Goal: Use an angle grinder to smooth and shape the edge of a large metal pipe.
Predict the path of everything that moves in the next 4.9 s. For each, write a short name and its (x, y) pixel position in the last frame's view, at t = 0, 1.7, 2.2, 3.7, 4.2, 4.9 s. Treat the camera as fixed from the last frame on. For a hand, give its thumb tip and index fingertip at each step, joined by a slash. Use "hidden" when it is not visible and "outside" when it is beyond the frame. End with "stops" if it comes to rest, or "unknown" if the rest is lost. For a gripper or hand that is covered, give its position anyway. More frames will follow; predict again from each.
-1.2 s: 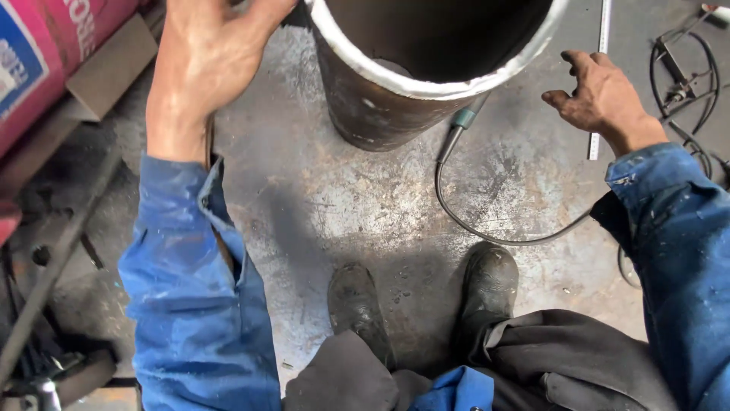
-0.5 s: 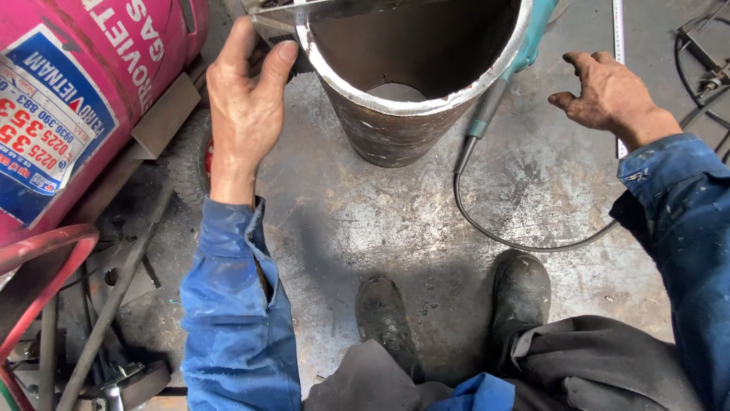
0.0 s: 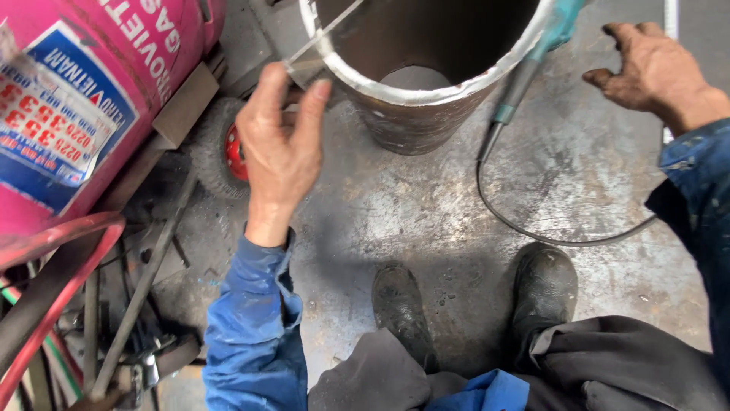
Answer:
metal try square: (316, 43) (259, 69) (371, 44) stops
teal angle grinder: (555, 23) (555, 23) (555, 23) (573, 82) outside hidden
left hand: (325, 78)/(307, 74) (296, 128)/(289, 115) (332, 184)/(334, 207) (294, 90)/(322, 92) unknown
right hand: (591, 79)/(619, 28) (597, 115)/(627, 104) (520, 147)/(547, 86) (563, 117)/(575, 107) outside unknown

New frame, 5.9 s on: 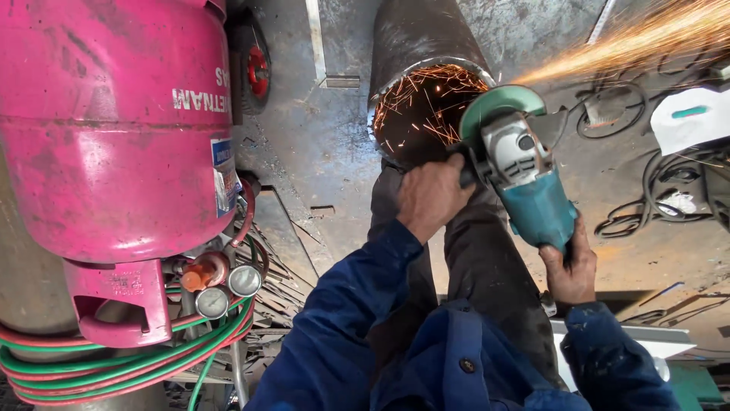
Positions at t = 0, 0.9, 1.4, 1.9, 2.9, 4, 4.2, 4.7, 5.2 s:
teal angle grinder: (525, 183) (521, 176) (529, 191) (522, 196) (493, 168) (492, 175) (477, 167) (497, 169) (506, 178)
left hand: (472, 183)/(452, 167) (472, 185)/(456, 169) (471, 186)/(455, 173) (465, 183)/(450, 169) (444, 177)/(430, 163) (437, 177)/(419, 163) (430, 176)/(413, 164) (440, 178)/(425, 165) (446, 177)/(431, 163)
right hand: (544, 242)/(574, 206) (540, 249)/(570, 215) (535, 252)/(566, 218) (532, 248)/(560, 214) (527, 230)/(559, 188) (523, 227)/(557, 183) (515, 225)/(550, 182) (524, 233)/(554, 190) (523, 235)/(551, 199)

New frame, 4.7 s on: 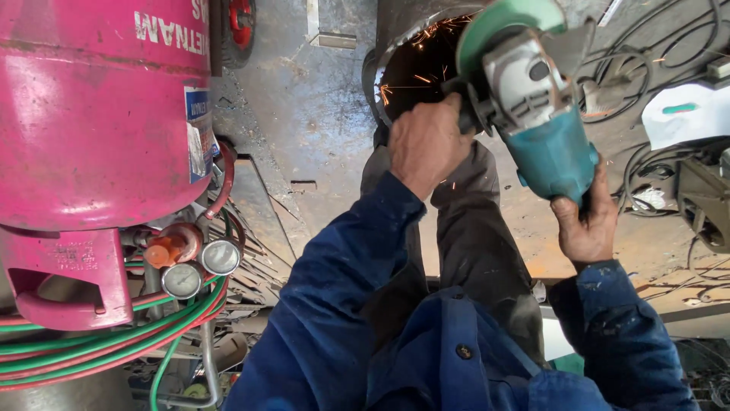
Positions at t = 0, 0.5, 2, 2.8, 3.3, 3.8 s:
teal angle grinder: (541, 126) (546, 137) (558, 115) (557, 112) (558, 131) (557, 157)
left hand: (469, 134)/(452, 118) (475, 133)/(459, 116) (501, 119)/(484, 102) (497, 116)/(481, 99) (497, 123)/(484, 107) (505, 131)/(493, 116)
right hand: (554, 201)/(589, 156) (550, 204)/(581, 166) (559, 200)/(591, 164) (561, 196)/(595, 159) (560, 208)/(591, 173) (556, 219)/(588, 185)

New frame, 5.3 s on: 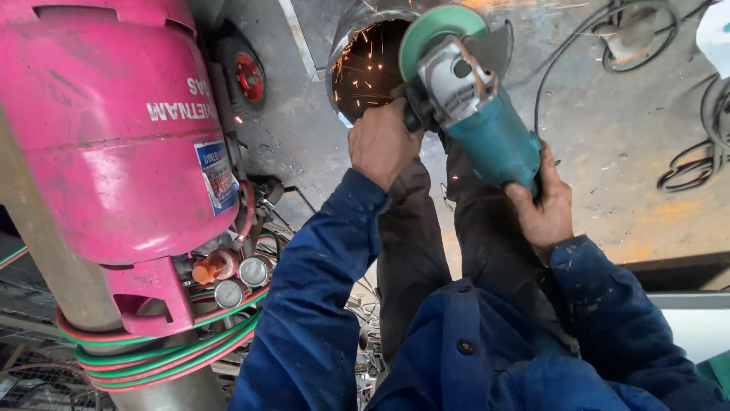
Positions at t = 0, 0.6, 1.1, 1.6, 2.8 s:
teal angle grinder: (477, 114) (473, 129) (479, 126) (493, 121) (491, 113)
right hand: (510, 189)/(540, 146) (507, 191)/(536, 148) (511, 198)/(541, 156) (524, 193)/(552, 150) (525, 185)/(554, 142)

